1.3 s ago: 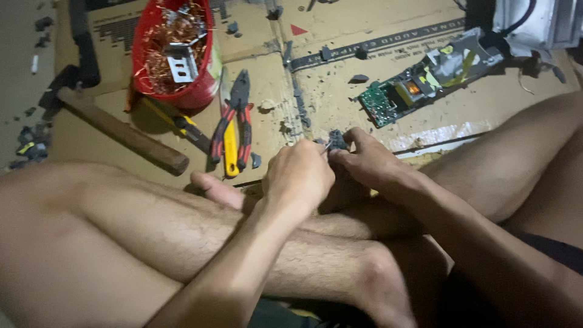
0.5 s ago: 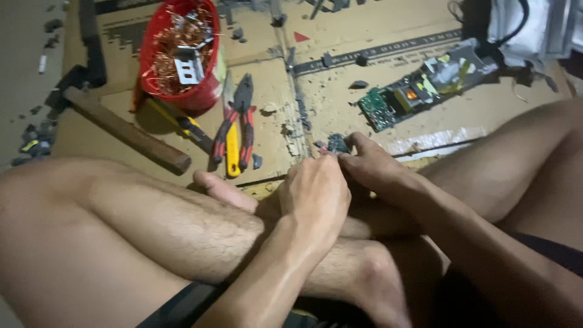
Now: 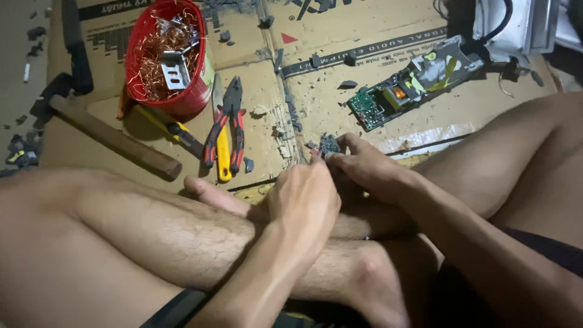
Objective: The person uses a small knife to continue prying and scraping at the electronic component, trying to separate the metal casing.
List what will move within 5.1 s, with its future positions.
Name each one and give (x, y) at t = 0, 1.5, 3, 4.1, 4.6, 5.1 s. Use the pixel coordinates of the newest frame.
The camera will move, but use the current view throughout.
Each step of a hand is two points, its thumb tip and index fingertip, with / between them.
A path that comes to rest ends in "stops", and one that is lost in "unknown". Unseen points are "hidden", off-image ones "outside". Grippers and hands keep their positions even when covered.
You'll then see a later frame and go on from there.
yellow-handled knife: (222, 148) (213, 120) (294, 154) (222, 186) stops
left hand: (321, 187)/(314, 166) (223, 152)/(204, 136) (298, 157)/(283, 165) (302, 156)/(294, 162) (303, 163)/(292, 170) (300, 157)/(291, 167)
right hand: (326, 158)/(330, 154) (338, 142)/(334, 144) (332, 151)/(337, 147) (330, 150)/(335, 145) (329, 153)/(337, 147) (332, 149)/(341, 147)

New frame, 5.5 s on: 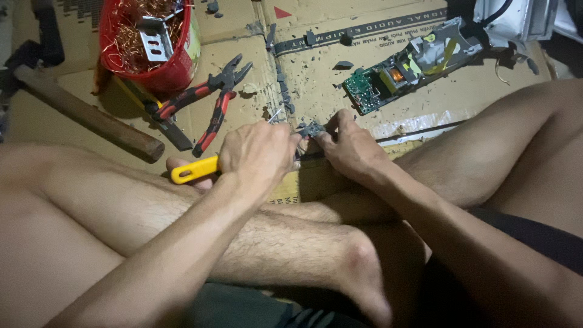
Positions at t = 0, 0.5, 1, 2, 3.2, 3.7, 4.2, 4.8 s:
left hand: (295, 144)/(280, 143) (292, 138)/(280, 146) (290, 144)/(279, 152) (297, 137)/(285, 149) (290, 139)/(279, 148) (300, 138)/(286, 148) (299, 135)/(288, 150) (298, 132)/(288, 146)
right hand: (322, 135)/(330, 128) (317, 150)/(328, 141) (318, 148)/(331, 138) stops

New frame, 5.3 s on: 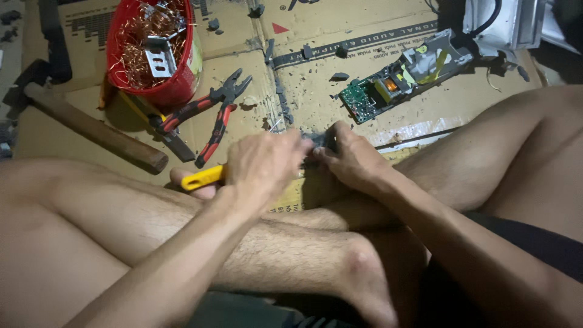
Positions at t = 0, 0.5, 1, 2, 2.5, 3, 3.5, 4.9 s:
small grey electronic component: (320, 141) (314, 134) (338, 116) (320, 133) (319, 132) (325, 130) (320, 133) (318, 131)
yellow-handled knife: (214, 175) (203, 181) (217, 163) (240, 133) stops
small orange-handled screwdriver: (274, 126) (274, 126) (274, 126) (304, 146) (311, 144) (313, 143) (311, 145) hidden
left hand: (301, 145)/(292, 158) (293, 139)/(298, 131) (328, 131)/(326, 115) (293, 178)/(294, 151) (306, 159)/(312, 156) (304, 151)/(311, 144) (303, 155)/(312, 148) (317, 148)/(316, 150)
right hand: (317, 154)/(326, 142) (318, 135)/(317, 139) (345, 110)/(333, 118) (321, 147)/(326, 144) (316, 150)/(320, 154) (320, 138)/(328, 122) (317, 144)/(324, 125) (308, 146)/(318, 124)

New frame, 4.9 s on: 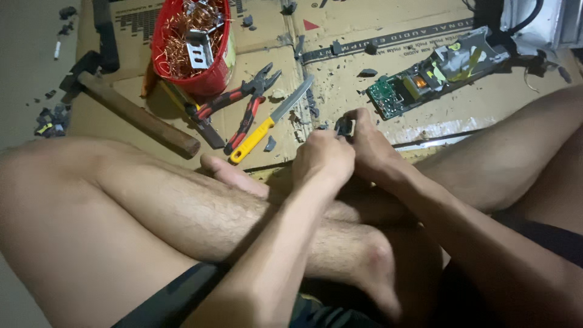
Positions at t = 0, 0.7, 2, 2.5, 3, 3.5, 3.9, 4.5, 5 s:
left hand: (343, 142)/(341, 145) (334, 147)/(342, 146) (333, 145)/(339, 137) (333, 146)/(337, 137) (331, 149)/(333, 142) (334, 150)/(338, 141) (330, 150)/(334, 142) (324, 145)/(329, 137) (323, 150)/(331, 141)
right hand: (333, 141)/(344, 121) (336, 145)/(343, 120) (336, 139)/(345, 119) (336, 141)/(341, 120) (341, 135)/(347, 116) (342, 139)/(348, 123) (342, 141)/(349, 123) (346, 138)/(343, 122) (347, 139)/(347, 123)

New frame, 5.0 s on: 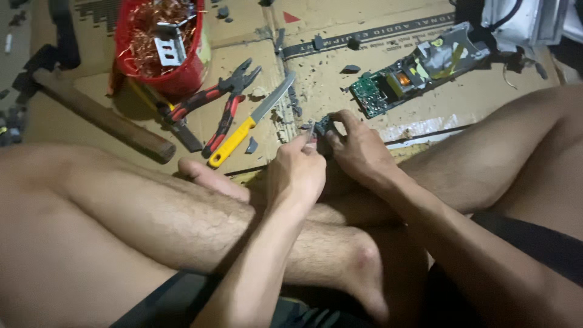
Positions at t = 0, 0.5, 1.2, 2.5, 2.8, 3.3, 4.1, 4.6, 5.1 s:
small grey electronic component: (323, 127) (322, 125) (328, 122) (324, 123) (324, 125) (324, 125) (302, 147) (298, 139) (306, 125)
small orange-handled screwdriver: (312, 133) (315, 132) (315, 133) (315, 137) (315, 134) (311, 131) (285, 122) (269, 129) (266, 157)
left hand: (304, 148)/(312, 137) (312, 143)/(320, 135) (312, 152)/(313, 143) (315, 151)/(319, 139) (308, 144)/(312, 134) (311, 150)/(315, 141) (293, 137)/(292, 134) (283, 139)/(282, 137) (280, 160)/(281, 159)
right hand: (329, 135)/(328, 118) (326, 133)/(327, 115) (335, 127)/(334, 112) (328, 132)/(330, 114) (328, 132)/(331, 116) (327, 135)/(324, 115) (314, 160)/(299, 135) (308, 147)/(309, 137) (309, 149)/(320, 110)

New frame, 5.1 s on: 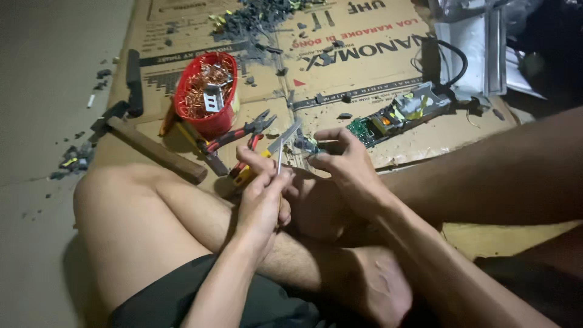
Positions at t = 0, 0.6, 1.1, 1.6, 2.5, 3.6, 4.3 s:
small grey electronic component: (308, 145) (317, 154) (316, 149) (317, 153) (316, 153) (321, 150) (325, 150)
small orange-handled screwdriver: (279, 169) (303, 149) (314, 141) (309, 150) (309, 148) hidden (314, 151)
left hand: (289, 169)/(290, 174) (297, 160)/(299, 154) (309, 160)/(312, 163) (304, 152)/(310, 154) (301, 150)/(309, 153) (305, 165)/(309, 164) (310, 156)/(315, 159)
right hand: (310, 159)/(318, 136) (319, 155)/(325, 155) (319, 152)/(326, 157) (324, 151)/(328, 153) (321, 150)/(327, 154) (323, 151)/(331, 149) (331, 150)/(337, 146)

